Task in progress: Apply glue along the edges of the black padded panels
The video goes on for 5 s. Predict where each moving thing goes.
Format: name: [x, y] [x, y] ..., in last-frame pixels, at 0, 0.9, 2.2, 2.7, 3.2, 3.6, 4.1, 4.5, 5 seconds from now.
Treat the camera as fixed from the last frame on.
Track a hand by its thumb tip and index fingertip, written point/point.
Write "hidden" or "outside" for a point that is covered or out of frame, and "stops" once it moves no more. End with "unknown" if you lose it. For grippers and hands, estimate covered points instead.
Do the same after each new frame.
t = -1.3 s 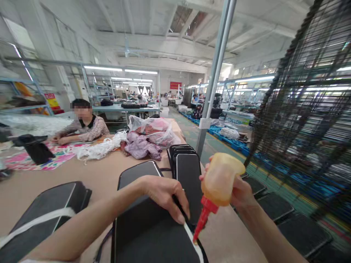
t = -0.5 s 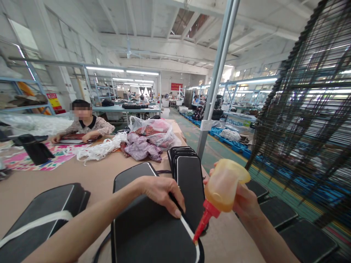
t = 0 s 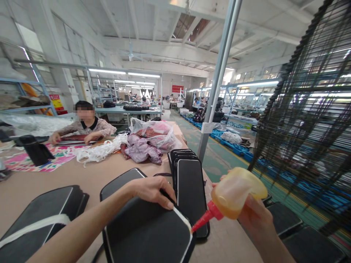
yellow glue bottle with red nozzle: [235, 194] [232, 193] [225, 198] [228, 200] [231, 200] [230, 197] [229, 189] [223, 189] [222, 190]
black padded panel with white edging: [144, 223] [145, 224] [143, 219] [142, 216] [144, 213] [149, 210] stops
left hand: [178, 212]/[176, 215] [169, 195]/[164, 199] [165, 185]/[158, 189] [163, 182]/[159, 186] [157, 178]/[154, 183] [156, 178]/[151, 184] [153, 179]/[152, 185] stops
right hand: [247, 190]/[235, 171] [240, 192]/[237, 175] [234, 199]/[231, 182] [234, 202]/[233, 188] [235, 203]/[240, 187] [234, 199]/[240, 190] [233, 191]/[240, 184] [227, 190]/[232, 182] [226, 190]/[229, 184]

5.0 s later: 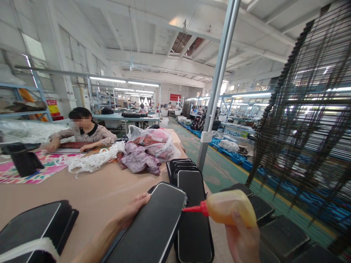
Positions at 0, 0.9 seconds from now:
yellow glue bottle with red nozzle: [229, 207] [227, 216]
black padded panel with white edging: [150, 229] [150, 242]
right hand: [234, 208]/[236, 201] [232, 218]/[235, 205]

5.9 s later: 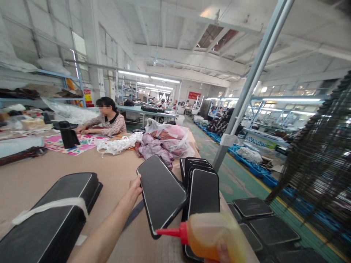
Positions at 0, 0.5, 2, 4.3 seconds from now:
yellow glue bottle with red nozzle: hidden [243, 193] [242, 182] hidden
black padded panel with white edging: hidden hidden [163, 206] [178, 189]

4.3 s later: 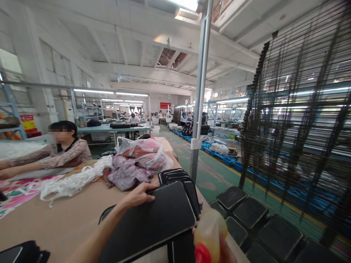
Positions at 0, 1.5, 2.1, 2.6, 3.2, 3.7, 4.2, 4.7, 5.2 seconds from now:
yellow glue bottle with red nozzle: hidden [231, 212] [235, 221] [237, 226] [238, 225] [239, 227] [236, 227] [232, 226] [229, 224]
black padded panel with white edging: [151, 221] outside outside outside [128, 256] [138, 248] [143, 250] [144, 252] [142, 255]
left hand: [155, 202]/[165, 194] [136, 228]/[152, 222] [134, 229]/[153, 221] [135, 227]/[154, 218] [135, 223]/[152, 213] [139, 222]/[150, 212] [142, 227]/[152, 216] [143, 227]/[153, 217] [143, 228]/[151, 220]

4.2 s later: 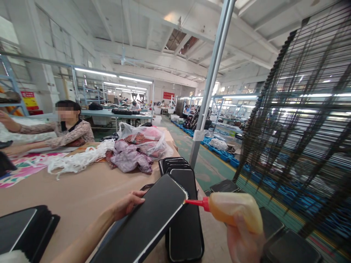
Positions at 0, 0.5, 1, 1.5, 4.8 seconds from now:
yellow glue bottle with red nozzle: [233, 210] [230, 210] [227, 207] [218, 211] [212, 216]
black padded panel with white edging: [146, 221] [147, 223] [145, 225] [144, 229] [151, 212]
left hand: [145, 203]/[154, 195] [146, 203]/[155, 196] [146, 204]/[154, 198] [147, 203]/[154, 199] [151, 181]/[149, 183]
right hand: [237, 211]/[245, 201] [233, 210]/[241, 199] [229, 207]/[237, 200] [222, 211]/[228, 201] [216, 212]/[217, 196]

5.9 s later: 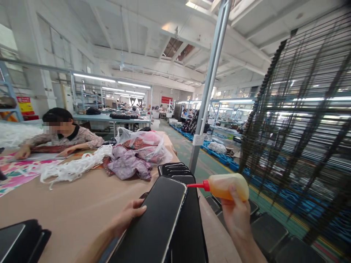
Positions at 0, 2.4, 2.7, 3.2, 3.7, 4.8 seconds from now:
yellow glue bottle with red nozzle: [226, 187] hidden [221, 205] [215, 224] hidden [228, 249]
black padded panel with white edging: [152, 225] [150, 229] [151, 233] [151, 235] [148, 228] [152, 211]
left hand: [150, 208]/[154, 206] [148, 201]/[151, 194] [150, 202]/[153, 195] [148, 202]/[151, 196] [143, 201]/[145, 194] [140, 199]/[139, 194]

